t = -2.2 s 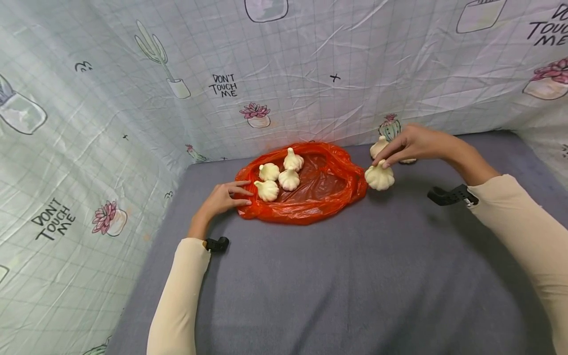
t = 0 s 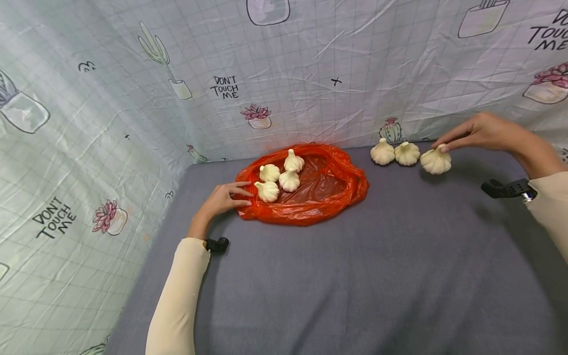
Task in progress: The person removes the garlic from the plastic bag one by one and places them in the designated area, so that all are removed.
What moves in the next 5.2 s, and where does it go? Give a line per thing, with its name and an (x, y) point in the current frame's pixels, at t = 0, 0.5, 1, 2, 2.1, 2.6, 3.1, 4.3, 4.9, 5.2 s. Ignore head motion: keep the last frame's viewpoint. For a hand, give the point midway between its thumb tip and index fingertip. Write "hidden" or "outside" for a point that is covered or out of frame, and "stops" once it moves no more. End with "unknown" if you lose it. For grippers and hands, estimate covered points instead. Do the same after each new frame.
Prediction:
white garlic bulb: (436, 161) (440, 156) (437, 152) (433, 147) stops
right hand: (439, 147) (443, 142) (438, 139) (431, 138) (431, 136) (402, 139) (355, 158) (296, 168) (288, 173) (288, 172)

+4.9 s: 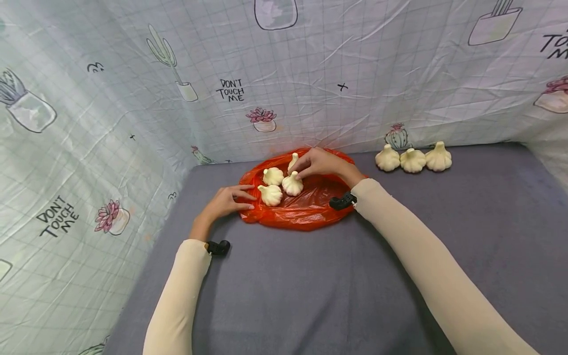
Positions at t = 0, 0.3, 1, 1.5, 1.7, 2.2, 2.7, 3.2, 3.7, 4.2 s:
white garlic bulb: (293, 184) (294, 183) (300, 181) (303, 182) (304, 182) (309, 184) (312, 185) (322, 183) (328, 182) (334, 181)
right hand: (291, 177) (292, 176) (298, 174) (303, 175) (304, 175) (307, 176) (312, 178) (321, 176) (328, 175) (335, 174)

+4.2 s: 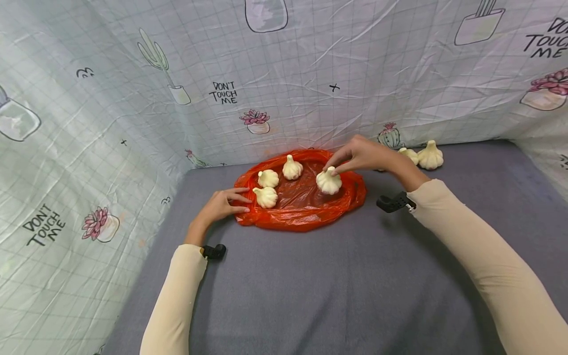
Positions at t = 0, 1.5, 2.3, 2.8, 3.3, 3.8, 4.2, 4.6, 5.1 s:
white garlic bulb: (328, 181) (348, 181) (360, 180) (369, 178) (375, 178) (378, 178) (381, 177) stops
right hand: (329, 174) (348, 172) (361, 171) (369, 169) (375, 169) (380, 168) (382, 167) stops

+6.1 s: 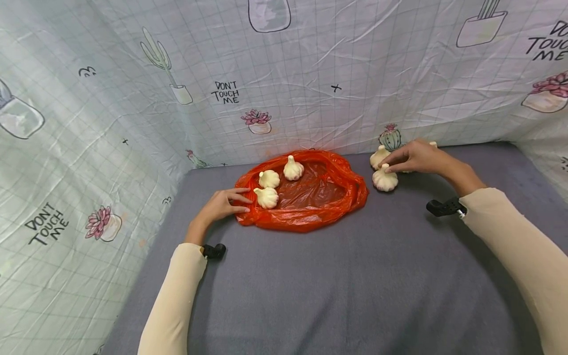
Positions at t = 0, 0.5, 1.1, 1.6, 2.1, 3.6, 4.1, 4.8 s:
white garlic bulb: (294, 170) (294, 170) (294, 170) (294, 170) (294, 170) (289, 179) (289, 183) (296, 185)
right hand: (384, 170) (375, 162) (352, 165) (322, 165) (304, 162) (287, 172) (285, 176) (291, 177)

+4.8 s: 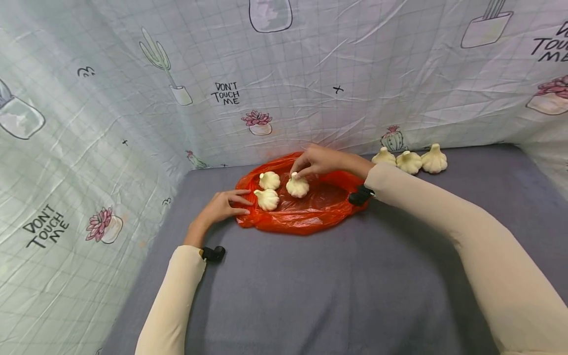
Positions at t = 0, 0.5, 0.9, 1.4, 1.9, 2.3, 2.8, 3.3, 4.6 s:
white garlic bulb: (297, 186) (301, 187) (305, 188) (317, 190) (323, 190) (327, 189) (335, 188) (346, 186) (361, 177)
right hand: (292, 179) (297, 181) (301, 181) (312, 183) (318, 182) (323, 181) (332, 179) (344, 177) (358, 168)

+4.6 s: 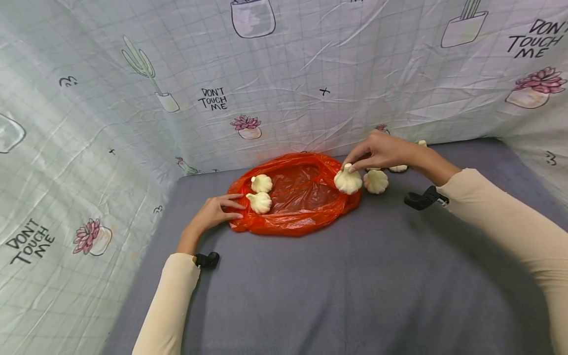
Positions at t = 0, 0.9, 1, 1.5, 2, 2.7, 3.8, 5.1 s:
white garlic bulb: (348, 179) (356, 178) (357, 177) (364, 172) (373, 171) (390, 169) (409, 173) (405, 177)
right hand: (346, 170) (356, 168) (357, 167) (365, 163) (375, 162) (394, 159) (413, 161) (408, 167)

